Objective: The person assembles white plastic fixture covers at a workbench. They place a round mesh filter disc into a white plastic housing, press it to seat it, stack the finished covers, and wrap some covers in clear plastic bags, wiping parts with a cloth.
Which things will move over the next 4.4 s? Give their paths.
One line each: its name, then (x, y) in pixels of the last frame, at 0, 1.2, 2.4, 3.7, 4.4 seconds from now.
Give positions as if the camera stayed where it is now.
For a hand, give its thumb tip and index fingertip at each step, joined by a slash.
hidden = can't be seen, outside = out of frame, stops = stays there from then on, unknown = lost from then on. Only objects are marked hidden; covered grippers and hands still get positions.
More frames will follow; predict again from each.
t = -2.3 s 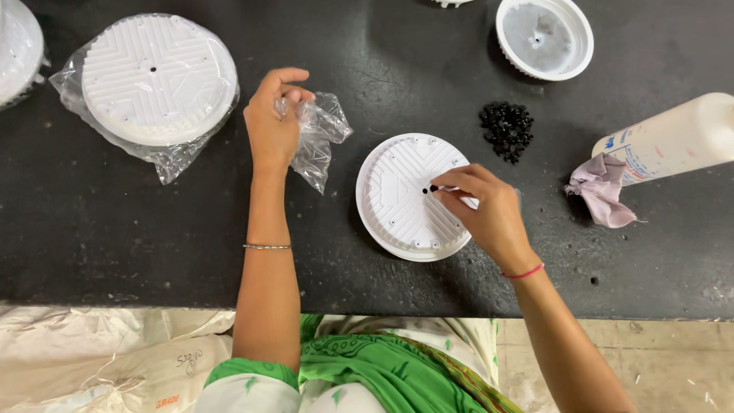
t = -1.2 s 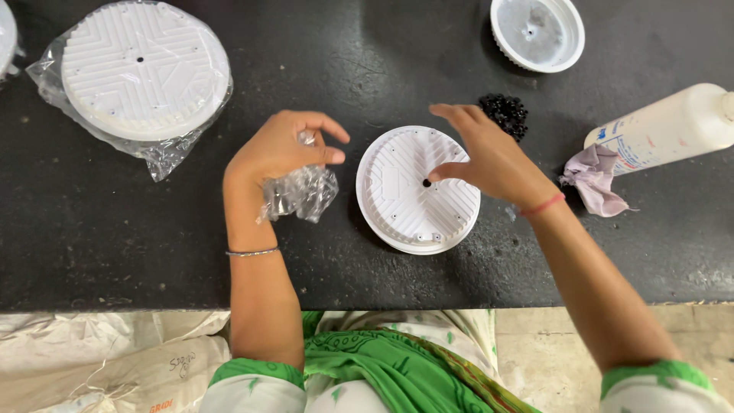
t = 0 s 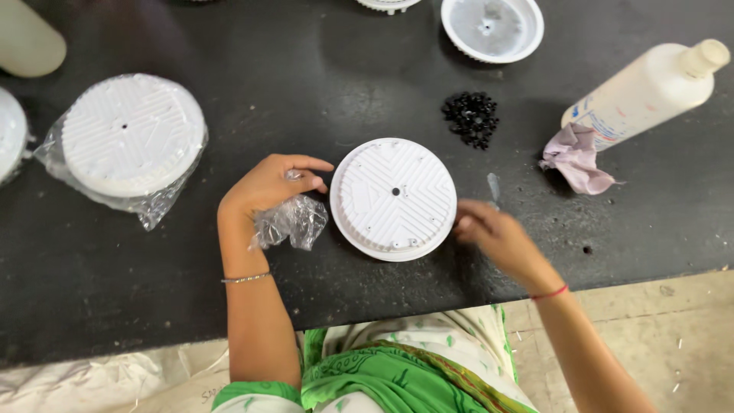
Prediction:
white round ribbed housing: (393, 198) (386, 146) (447, 210) (448, 222) (451, 201)
crumpled clear plastic bag: (291, 221) (334, 232) (365, 274) (362, 279) (369, 264)
small black plug: (396, 192) (390, 148) (442, 210) (438, 223) (440, 202)
left hand: (319, 185)/(330, 171) (335, 175)/(326, 152) (375, 229)/(381, 200) (389, 230)/(392, 224) (382, 209)/(389, 204)
right hand: (459, 219)/(452, 199) (458, 126)/(426, 134) (534, 170)/(475, 165) (534, 168)/(466, 163) (482, 272)/(475, 244)

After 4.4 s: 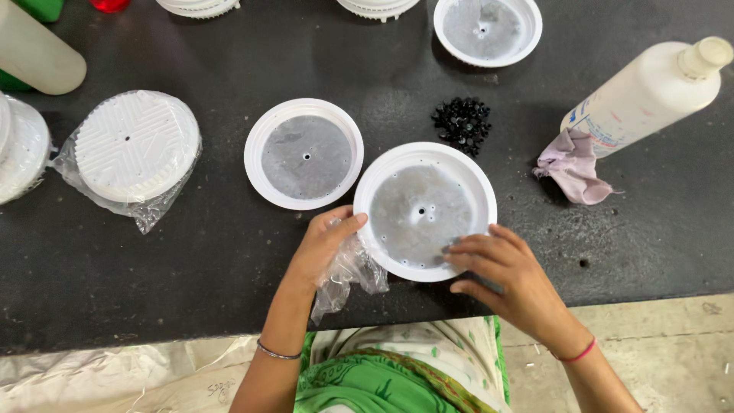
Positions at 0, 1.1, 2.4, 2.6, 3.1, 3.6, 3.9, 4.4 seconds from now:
white round ribbed housing: (424, 211) (498, 9) (487, 16) stops
white round ribbed housing: (304, 154) (304, 154) (304, 154) (315, 163) (360, 209) (362, 200) (355, 212) (364, 220)
crumpled clear plastic bag: (349, 272) (237, 317) (246, 308) (254, 302) (257, 284) (260, 265) (278, 260) (304, 268)
left hand: (362, 217)/(372, 212) (205, 273)/(213, 259) (213, 262)/(219, 251) (221, 259)/(224, 247) (235, 243)/(230, 233) (238, 217)/(233, 208) (274, 197)/(293, 196) (309, 200)/(317, 206)
right hand: (457, 284)/(449, 256) (498, 52)/(490, 50) (344, 194)/(336, 174) (345, 225)/(337, 208) (387, 270)/(373, 254) (399, 243)/(393, 233) (425, 196)/(410, 198) (444, 125)/(441, 117)

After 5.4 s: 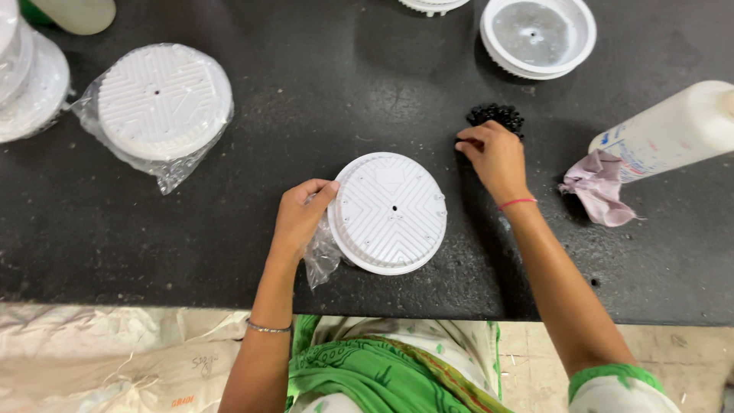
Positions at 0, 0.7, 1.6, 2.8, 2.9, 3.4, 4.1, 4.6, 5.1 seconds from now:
white round ribbed housing: (388, 212) (390, 212) (390, 213) (398, 227) (397, 227) (553, 10) (546, 20) hidden hidden
crumpled clear plastic bag: (321, 255) (323, 254) (324, 255) (324, 264) (320, 261) (324, 244) (330, 265) (84, 366) hidden
small black plug: (458, 141) (397, 207) (396, 208) (398, 245) (396, 245) hidden hidden hidden hidden
left hand: (335, 186)/(340, 190) (337, 186)/(342, 190) (337, 187)/(342, 190) (344, 197)/(340, 189) (336, 191)/(334, 182) (310, 199)/(308, 194) (328, 271)/(313, 222) (99, 358)/(93, 350) (235, 263)/(219, 253)
right hand: (457, 145)/(459, 135) (403, 214)/(394, 200) (402, 213)/(378, 150) (446, 204)/(424, 201) (445, 207)/(428, 202) (529, 58)/(527, 49) (503, 72)/(512, 58) (355, 189)/(343, 173) (296, 242)/(280, 209)

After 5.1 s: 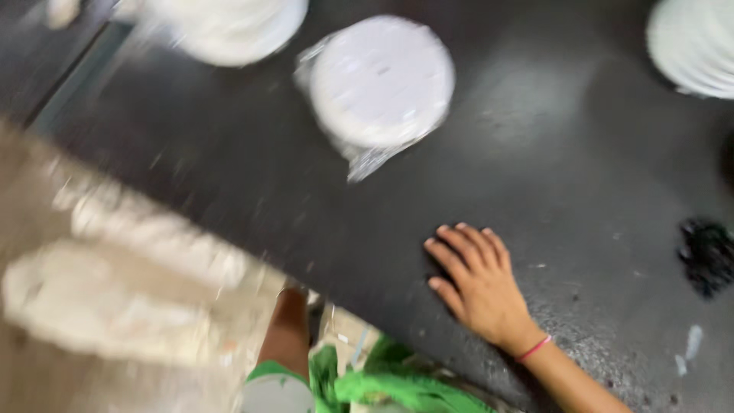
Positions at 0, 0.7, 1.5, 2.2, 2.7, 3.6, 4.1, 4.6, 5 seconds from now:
white round ribbed housing: (382, 79) (382, 79) (382, 79) (382, 79) (398, 94) (541, 183) (604, 238) (607, 259) (593, 251)
white round ribbed housing: hidden hidden hidden hidden hidden hidden (660, 271) (660, 295) (658, 278)
clear plastic bag: (374, 93) (374, 93) (374, 93) (374, 93) (394, 115) (539, 190) (622, 257) (633, 279) (628, 276)
left hand: (322, 242)/(311, 225) (336, 215)/(326, 198) (370, 292)/(352, 276) (426, 329)/(424, 310) (372, 116)/(323, 107) (534, 188)/(497, 134) (649, 269)/(636, 195) (689, 295)/(697, 272) (629, 244)/(640, 246)
right hand: (433, 282)/(432, 241) (415, 282)/(411, 239) (441, 277)/(442, 239) (517, 390)/(506, 378) (618, 218)/(601, 208) (611, 211)/(594, 211) (683, 269)/(692, 227) (648, 276)/(671, 263) (675, 268)/(685, 265)

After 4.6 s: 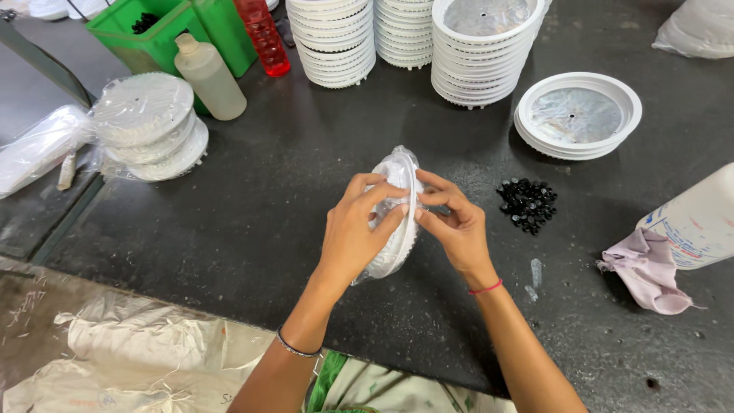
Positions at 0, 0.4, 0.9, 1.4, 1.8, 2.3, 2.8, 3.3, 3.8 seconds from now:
white round ribbed housing: (388, 213) (376, 211) (344, 221) (354, 237) (375, 237) (376, 239) (387, 221) (431, 203) (415, 212)
clear plastic bag: (390, 216) (387, 215) (352, 220) (360, 240) (385, 236) (383, 243) (371, 223) (327, 211) (340, 221)
left hand: (405, 208)/(404, 192) (356, 189)/(356, 187) (343, 174)/(343, 175) (392, 201)/(389, 198) (410, 207)/(407, 202) (328, 207)/(324, 208) (301, 203)/(310, 209) (292, 181)/(270, 173) (365, 176)/(369, 165)
right hand: (417, 215)/(417, 199) (430, 204)/(432, 199) (419, 210)/(419, 203) (422, 227)/(407, 220) (461, 212)/(462, 182) (434, 217)/(436, 219) (441, 206)/(444, 217) (487, 193)/(487, 206) (470, 210)/(477, 217)

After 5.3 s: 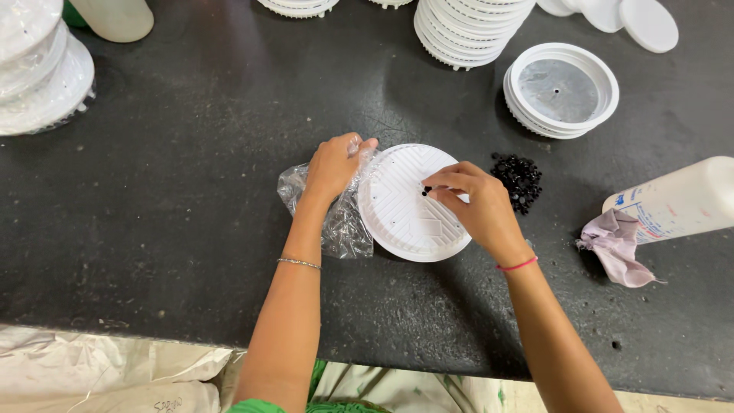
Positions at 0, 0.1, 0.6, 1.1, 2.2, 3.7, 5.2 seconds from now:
white round ribbed housing: (417, 201) (417, 201) (417, 201) (419, 201) (417, 201) (452, 137) (435, 164)
clear plastic bag: (328, 210) (329, 210) (327, 210) (316, 202) (300, 224) (370, 226) (369, 227)
small black plug: (427, 189) (427, 191) (425, 192) (424, 193) (420, 193) (451, 158) (431, 163)
left hand: (375, 143)/(354, 158) (375, 142)/(354, 158) (374, 144)/(356, 159) (351, 126)/(323, 149) (341, 166)/(346, 159) (383, 142)/(386, 128) (385, 140)/(388, 123)
right hand: (434, 196)/(427, 182) (432, 198)/(424, 184) (431, 202)/(423, 184) (427, 195)/(416, 140) (476, 194)/(485, 177) (544, 136)/(491, 120) (517, 143)/(468, 135)

